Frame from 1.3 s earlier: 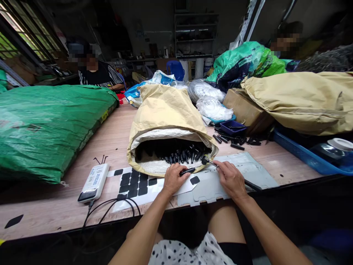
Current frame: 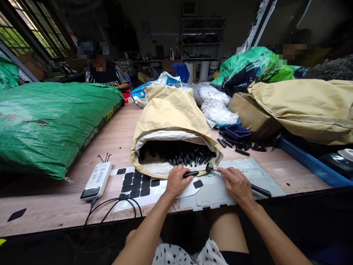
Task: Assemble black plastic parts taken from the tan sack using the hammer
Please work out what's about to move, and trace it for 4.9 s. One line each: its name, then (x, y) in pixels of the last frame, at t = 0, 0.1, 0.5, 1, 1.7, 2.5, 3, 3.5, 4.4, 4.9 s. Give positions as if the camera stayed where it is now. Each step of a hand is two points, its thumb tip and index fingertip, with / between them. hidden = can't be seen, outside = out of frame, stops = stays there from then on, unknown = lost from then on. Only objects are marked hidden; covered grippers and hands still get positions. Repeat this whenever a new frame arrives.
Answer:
hammer with black handle: (236, 180) (235, 181) (235, 180) (235, 180) (235, 180) (235, 180) (234, 180) (223, 185) (234, 181) (235, 181)
black plastic part: (190, 174) (191, 174) (198, 182) (188, 226) hidden hidden hidden hidden hidden hidden
black plastic part: hidden hidden hidden hidden (172, 158) (182, 173) (192, 173) stops
left hand: (192, 177)/(192, 173) (192, 176)/(192, 173) (199, 187)/(200, 185) (189, 237)/(189, 225) (173, 160)/(174, 158) (178, 178)/(179, 175) (192, 176)/(191, 172) (193, 176)/(191, 172) (191, 178)/(191, 172) (191, 174)/(191, 171)
right hand: (225, 175)/(218, 168) (226, 175)/(218, 169) (225, 175)/(218, 168) (225, 175)/(219, 168) (225, 175)/(218, 168) (225, 176)/(219, 169) (225, 175)/(219, 169) (215, 177)/(208, 166) (222, 175)/(216, 166) (225, 175)/(219, 168)

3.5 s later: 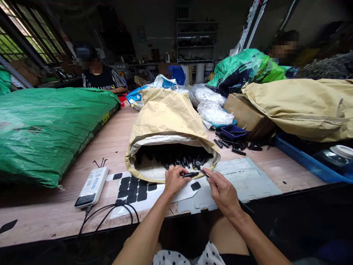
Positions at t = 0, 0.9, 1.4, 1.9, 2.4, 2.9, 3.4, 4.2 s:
hammer with black handle: (220, 185) (230, 182) stops
black plastic part: (190, 174) (190, 175) (189, 173) (190, 171) (190, 172) (189, 235) hidden hidden
left hand: (190, 178)/(189, 174) (188, 180)/(188, 174) (188, 176)/(188, 173) (184, 170)/(184, 178) (185, 172)/(187, 177) (187, 236)/(189, 236) (196, 222)/(197, 226) (178, 175)/(177, 172)
right hand: (212, 178)/(205, 167) (219, 175)/(213, 167) (222, 176)/(216, 169) stops

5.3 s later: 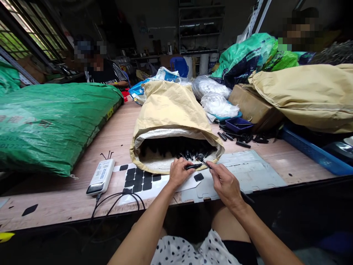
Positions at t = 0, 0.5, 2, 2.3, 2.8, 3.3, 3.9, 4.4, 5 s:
hammer with black handle: (222, 177) (215, 181) (233, 172) (233, 173) (233, 172) (233, 172) (234, 173) (234, 174) (223, 180)
black plastic part: (193, 166) (192, 167) (198, 173) (204, 229) hidden hidden hidden hidden hidden
left hand: (194, 170)/(194, 165) (194, 170)/(193, 168) (196, 174)/(197, 175) (201, 231)/(204, 229) (201, 232)/(204, 227) (173, 153)/(172, 151) (191, 170)/(194, 166) stops
right hand: (213, 171)/(206, 162) (207, 174)/(200, 166) (224, 168)/(218, 161) (224, 168)/(218, 161) (224, 168)/(218, 161) (224, 168)/(218, 161) (224, 168)/(218, 161) (224, 167)/(218, 160) (212, 170)/(205, 162)

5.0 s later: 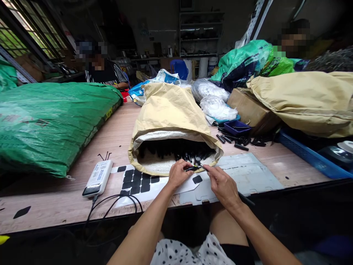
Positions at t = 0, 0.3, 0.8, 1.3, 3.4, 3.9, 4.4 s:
hammer with black handle: (222, 183) (217, 183) (234, 175) stops
right hand: (211, 172)/(204, 164) (207, 174)/(199, 166) (225, 170)/(219, 163) stops

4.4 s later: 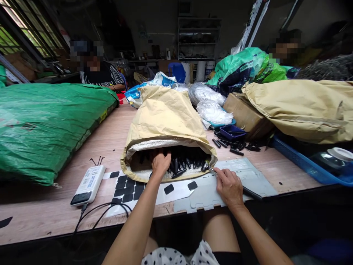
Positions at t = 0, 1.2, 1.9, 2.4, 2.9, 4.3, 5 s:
hammer with black handle: (229, 180) (229, 180) (219, 201) (223, 193) (228, 186) stops
right hand: (219, 176)/(214, 169) (219, 175)/(215, 169) (209, 191)/(200, 181) (211, 184)/(206, 176) (218, 179)/(214, 173) stops

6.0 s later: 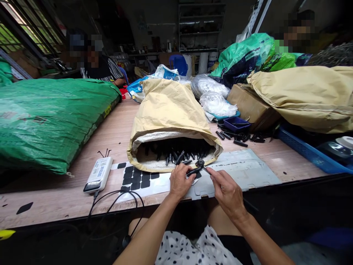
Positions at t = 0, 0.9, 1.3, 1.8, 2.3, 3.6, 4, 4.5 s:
hammer with black handle: (224, 185) (233, 174) stops
black plastic part: (194, 171) (193, 172) (194, 173) (197, 168) (196, 174) stops
left hand: (194, 175)/(193, 171) (190, 176)/(192, 171) (193, 176)/(193, 172) (197, 176)/(195, 172) (197, 180)/(197, 174) (195, 178)/(197, 177) stops
right hand: (214, 178)/(206, 168) (223, 167)/(218, 161) (207, 171)/(204, 161) (196, 173)/(194, 169) (198, 177)/(201, 179) (199, 181)/(204, 181) (198, 181)/(204, 182) (199, 177)/(205, 180)

